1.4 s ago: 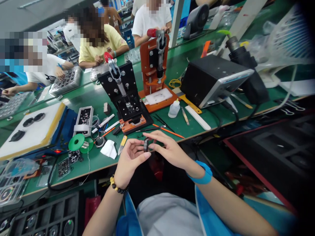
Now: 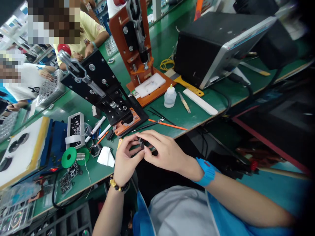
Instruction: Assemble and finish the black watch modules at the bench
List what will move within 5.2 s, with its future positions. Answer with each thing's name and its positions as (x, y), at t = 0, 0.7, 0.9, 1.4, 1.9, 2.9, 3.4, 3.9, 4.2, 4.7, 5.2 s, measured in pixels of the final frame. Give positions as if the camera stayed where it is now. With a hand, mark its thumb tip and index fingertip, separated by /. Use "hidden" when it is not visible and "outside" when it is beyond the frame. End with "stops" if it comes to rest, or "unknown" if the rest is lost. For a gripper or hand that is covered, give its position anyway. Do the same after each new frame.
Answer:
black round watch module with yellow interior: (142, 144) (143, 143) (143, 142) (143, 141) (137, 142) hidden hidden hidden hidden hidden (132, 149)
left hand: (146, 149)/(139, 135) (147, 148)/(139, 136) (146, 148)/(137, 137) (145, 148)/(138, 136) (141, 149)/(137, 137) (125, 135)/(134, 146) (126, 137)/(134, 146) (124, 137)/(133, 147) (126, 135)/(133, 146) (126, 136)/(133, 146) (119, 142)/(135, 140)
right hand: (147, 147)/(135, 135) (148, 148)/(137, 136) (148, 147)/(137, 136) (148, 146)/(138, 135) (143, 151)/(135, 136) (138, 147)/(127, 142) (136, 149)/(128, 144) (135, 149)/(128, 144) (132, 152)/(129, 144) (133, 151)/(131, 144) (137, 151)/(132, 146)

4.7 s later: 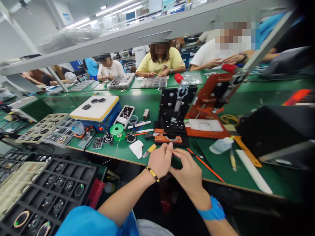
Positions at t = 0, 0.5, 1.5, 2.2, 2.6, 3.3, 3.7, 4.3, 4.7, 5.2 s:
black round watch module with yellow interior: hidden (170, 157) (172, 156) (176, 154) (176, 153) (174, 149) (173, 148) (172, 149) (172, 149) (175, 151)
left hand: (171, 144)/(170, 155) (166, 144)/(172, 153) (167, 144)/(172, 156) (178, 159)/(177, 153) (180, 156)/(177, 152) (174, 142)/(175, 153) (171, 141)/(174, 152) (169, 141)/(172, 145) (169, 140)/(173, 144) (176, 148)/(177, 146)
right hand: (169, 158)/(171, 152) (173, 161)/(176, 154) (172, 160)/(174, 152) (176, 160)/(178, 150) (177, 160)/(179, 152) (174, 153)/(177, 145) (173, 153)/(177, 144) (172, 151)/(176, 143) (173, 152)/(176, 143) (177, 157)/(179, 147)

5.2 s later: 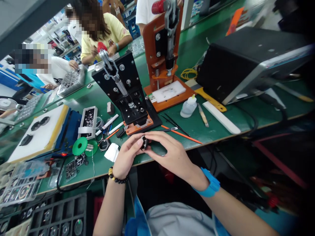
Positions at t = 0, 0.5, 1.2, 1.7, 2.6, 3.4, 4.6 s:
black round watch module with yellow interior: (144, 143) (148, 148) (149, 148) (150, 147) (148, 149) (153, 147) (163, 172)
left hand: (142, 140)/(146, 135) (142, 147)/(147, 138) (139, 147)/(144, 140) (140, 150)/(145, 141) (150, 156)/(146, 144) (146, 148)/(147, 139) (149, 148)/(149, 140)
right hand: (149, 148)/(144, 138) (152, 155)/(145, 141) (150, 155)/(149, 143) (151, 155)/(147, 140) (150, 156)/(142, 143) (153, 157)/(151, 140) (162, 178)/(160, 166)

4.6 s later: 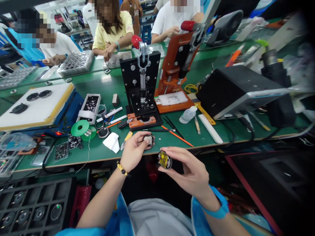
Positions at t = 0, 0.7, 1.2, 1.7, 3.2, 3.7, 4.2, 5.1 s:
black round watch module with yellow interior: (165, 160) (195, 197) hidden hidden hidden (187, 170) (169, 166) (164, 161)
left hand: (152, 140)/(151, 135) (155, 139)/(151, 135) (155, 139)/(151, 136) (153, 140)/(149, 133) (152, 138)/(152, 135) (175, 164)/(175, 153) (172, 164)/(169, 162) (165, 158)/(158, 155)
right hand: (161, 167)/(165, 153) (187, 201)/(200, 187) unknown

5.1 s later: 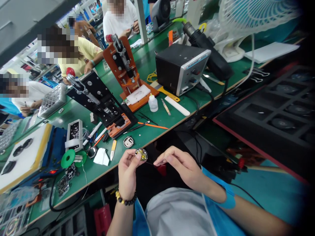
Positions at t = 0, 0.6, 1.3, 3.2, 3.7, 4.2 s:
black round watch module with yellow interior: (142, 155) (140, 154) (138, 153) (118, 153) (116, 160) (128, 170)
thin black rubber sealing ring: (150, 163) (153, 166) (173, 159) (160, 117) stops
left hand: (140, 153)/(138, 153) (138, 153)/(136, 152) (139, 153)/(135, 153) (119, 157)/(120, 154) (116, 164)/(117, 165) (127, 171)/(124, 172)
right hand: (165, 156)/(159, 163) (171, 163)/(163, 169) (172, 150)/(171, 164) unknown

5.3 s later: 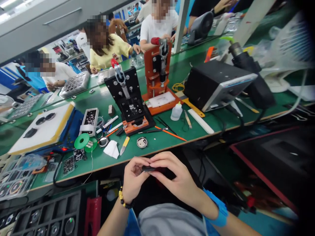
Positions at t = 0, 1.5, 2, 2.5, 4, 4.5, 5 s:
black round watch module with yellow interior: (149, 168) (163, 177) (161, 178) (161, 178) (165, 178) (165, 175) (188, 163)
left hand: (152, 170)/(148, 166) (159, 178)/(157, 160) (159, 179)/(156, 176) (159, 178)/(155, 179) (159, 177)/(162, 184) (161, 176)/(164, 177) (195, 163)/(184, 162)
right hand: (153, 171)/(151, 167) (163, 183)/(157, 170) (160, 182)/(157, 172) (160, 181)/(156, 171) (164, 181)/(158, 166) (170, 179)/(168, 179) (199, 168)/(195, 154)

